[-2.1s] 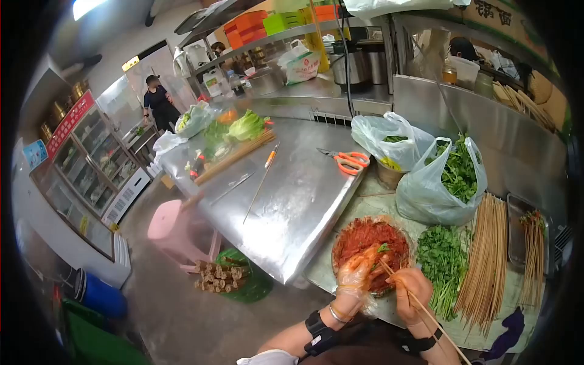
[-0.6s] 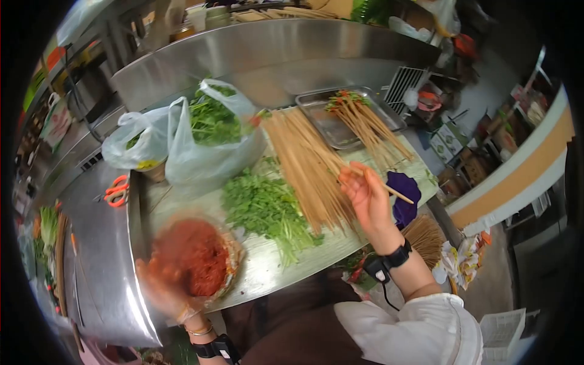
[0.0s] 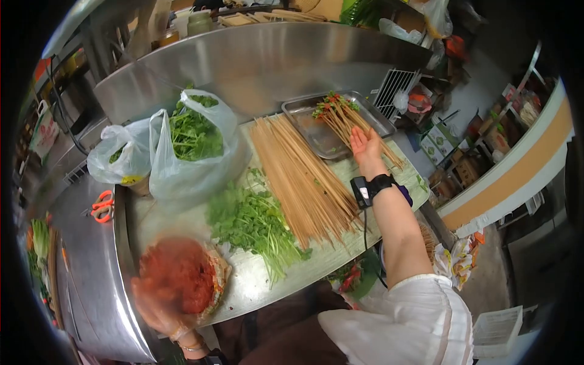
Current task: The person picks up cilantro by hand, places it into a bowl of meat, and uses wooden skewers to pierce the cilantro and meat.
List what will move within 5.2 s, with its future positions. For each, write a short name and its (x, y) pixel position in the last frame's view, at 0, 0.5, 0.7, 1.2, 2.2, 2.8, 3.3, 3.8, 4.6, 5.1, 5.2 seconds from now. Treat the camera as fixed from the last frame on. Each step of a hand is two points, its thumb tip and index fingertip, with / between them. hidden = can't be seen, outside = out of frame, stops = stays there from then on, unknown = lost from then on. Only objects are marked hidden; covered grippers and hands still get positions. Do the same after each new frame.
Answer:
small cilantro sprig: hidden hidden hidden (277, 208) (238, 238) (278, 170) (267, 165) (222, 189) (234, 247) (216, 278) (212, 279)
left hand: (147, 297)/(137, 282) (148, 293)/(140, 280) (150, 292)/(144, 280) (150, 291)/(144, 280) (243, 252)/(249, 255) (243, 252)/(240, 246) (233, 264)/(214, 242) (176, 292)/(167, 278) (168, 295)/(164, 285) (206, 293)/(196, 280) (220, 294)/(209, 285)
right hand: (372, 130)/(363, 127) (267, 211)/(265, 209) (272, 194)/(271, 190) (265, 204)/(266, 197) (237, 224)/(238, 224) (302, 172)/(295, 167) (272, 190)/(263, 183) (239, 187)/(231, 177) (233, 228)/(223, 232) (220, 277)/(215, 272) (214, 279)/(211, 273)

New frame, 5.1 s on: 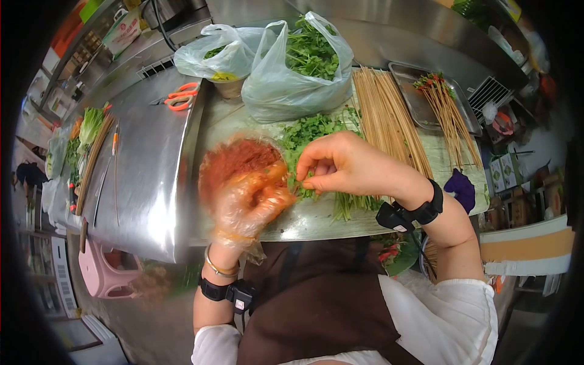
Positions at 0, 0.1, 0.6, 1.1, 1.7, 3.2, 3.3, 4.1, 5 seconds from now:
small cilantro sprig: (304, 185) (300, 185) (274, 178) (274, 182) (285, 213) (306, 218) (305, 219) (280, 209) (266, 192)
piece of red marinated meat: hidden hidden hidden hidden hidden (220, 160) (216, 168) (226, 178) (259, 197)
left hand: (285, 199)/(277, 183) (300, 205)/(289, 192) (272, 182)/(279, 181) (254, 186)/(256, 180) (279, 220)/(276, 209) (221, 154)/(223, 157) (222, 163)/(222, 166) (233, 185)/(236, 185) (249, 194)/(249, 191)
right hand: (311, 185)/(307, 178) (304, 185)/(304, 178) (291, 178)/(293, 172) (291, 180)/(284, 162) (294, 210)/(289, 203) (314, 218)/(314, 214) (314, 219)/(313, 214) (298, 212)/(296, 205) (326, 153)/(326, 143)

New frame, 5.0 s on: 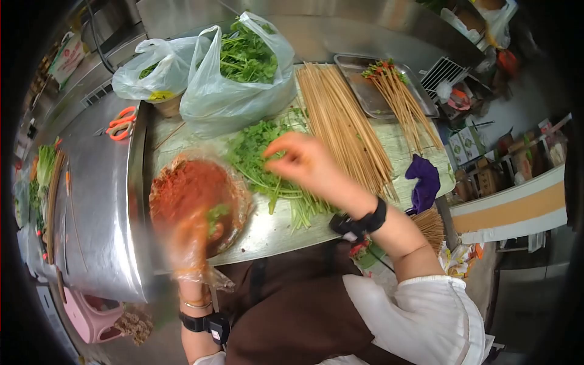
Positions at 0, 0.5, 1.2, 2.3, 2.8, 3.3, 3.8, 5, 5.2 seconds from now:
pair of wooden skewers: hidden hidden (293, 152) (360, 135) (359, 145) (364, 142) (387, 143) (394, 131) (332, 155)
small cilantro sprig: (216, 217) (205, 214) (183, 193) (169, 212) (168, 210) (170, 214) (180, 208) (165, 204) (169, 206)
piece of red marinated meat: (210, 224) (199, 223) (180, 205) hidden hidden hidden hidden (160, 217) (165, 219)
left hand: (200, 222)/(199, 219) (190, 221)/(191, 213) (168, 229)/(164, 210) (159, 232)/(159, 223) (172, 234)/(161, 216) (170, 225)/(170, 225) (171, 227)/(167, 208) (153, 221)/(152, 205) (158, 219)/(157, 205)
right hand: (271, 167)/(269, 155) (357, 125)/(362, 125) (307, 142)/(297, 141) (376, 118)/(365, 115) (355, 131)/(350, 117) (367, 136)/(339, 130) (386, 126)/(376, 113) (428, 92)/(393, 108) (390, 107)/(355, 128)

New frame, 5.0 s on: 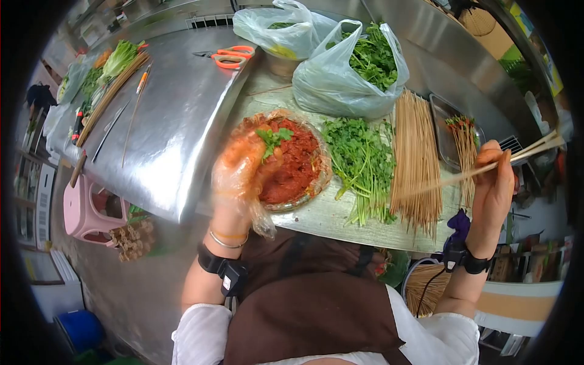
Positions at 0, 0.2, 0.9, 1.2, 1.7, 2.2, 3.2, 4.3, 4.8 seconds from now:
pair of wooden skewers: (479, 170) (437, 167) (418, 188) (406, 156) (429, 159) (405, 193) (387, 236) (476, 149) (471, 155)
small cilantro sprig: (272, 140) (275, 143) (308, 168) (309, 184) (319, 179) (304, 156) (292, 143) (461, 93) hidden
piece of red marinated meat: (260, 149) (264, 152) (296, 166) (301, 175) (311, 177) (295, 164) (284, 154) (461, 96) hidden
left hand: (253, 148)/(255, 135) (260, 148)/(262, 137) (291, 170)/(291, 154) (299, 180)/(301, 169) (307, 181)/(310, 168) (286, 168)/(287, 150) (275, 159)/(273, 144) (238, 146)/(230, 130) (247, 152)/(247, 134)
right hand: (508, 154)/(484, 155) (484, 152)/(460, 156) (368, 182)/(352, 192) (415, 139)/(392, 147) (409, 142)/(391, 155) (408, 178)/(385, 183) (338, 203)/(338, 194) (485, 166)/(481, 154) (456, 147)/(449, 144)

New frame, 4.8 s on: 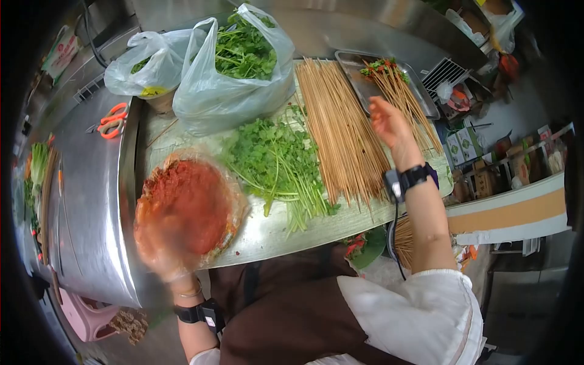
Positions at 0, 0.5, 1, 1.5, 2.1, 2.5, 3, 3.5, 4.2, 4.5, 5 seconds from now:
long cilantro stalk: hidden (281, 144) (272, 179) (274, 167) (254, 148) (248, 157) (283, 139) (291, 136) stops
short leafy cilantro piece: hidden hidden hidden hidden (212, 212) (214, 228) (237, 242) (211, 222) (230, 221) (225, 222) (220, 221)
left hand: (149, 225)/(144, 205) (160, 218)/(151, 204) (247, 218)/(243, 198) (250, 222)/(256, 216) (229, 229)/(237, 222) (219, 231)/(213, 238) (220, 250)/(227, 254) (217, 231)/(223, 232) (207, 227)/(203, 225) (196, 223)/(188, 211) (218, 235)/(213, 221)
right hand: (380, 100)/(371, 98) (283, 146)/(276, 150) (276, 170)/(266, 174) (280, 178)/(263, 178) (245, 178)/(230, 173) (232, 185)/(221, 191) (292, 113)/(275, 122) (248, 223)/(232, 213) (240, 217)/(232, 207) (234, 212)/(234, 204) (224, 224)/(225, 215)

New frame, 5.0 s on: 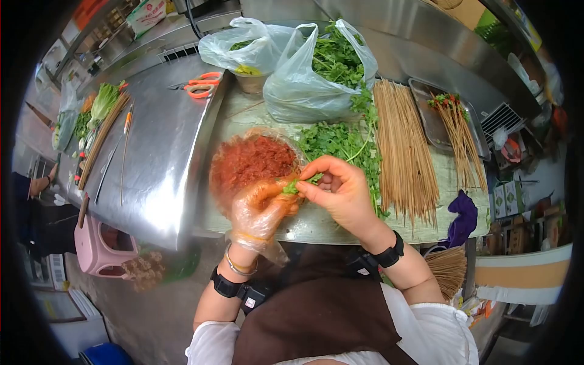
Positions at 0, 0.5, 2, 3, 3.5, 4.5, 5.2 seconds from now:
short leafy cilantro piece: (297, 185) (296, 202) (321, 208) (314, 211) (312, 201) (278, 200) (271, 192)
piece of red marinated meat: hidden hidden (230, 196) (233, 180) (236, 179) (273, 190) (264, 192)
left hand: (290, 198)/(290, 185) (285, 213)/(279, 207) (231, 202)/(234, 195) (228, 179)/(231, 175) (234, 180)/(240, 175) (272, 194)/(274, 183) (259, 187)/(260, 179)
right hand: (302, 187)/(306, 179) (298, 209)/(295, 198) (330, 207)/(331, 202) (324, 210)/(325, 204) (324, 204)/(323, 196) (289, 185)/(288, 176) (409, 147)/(412, 152)

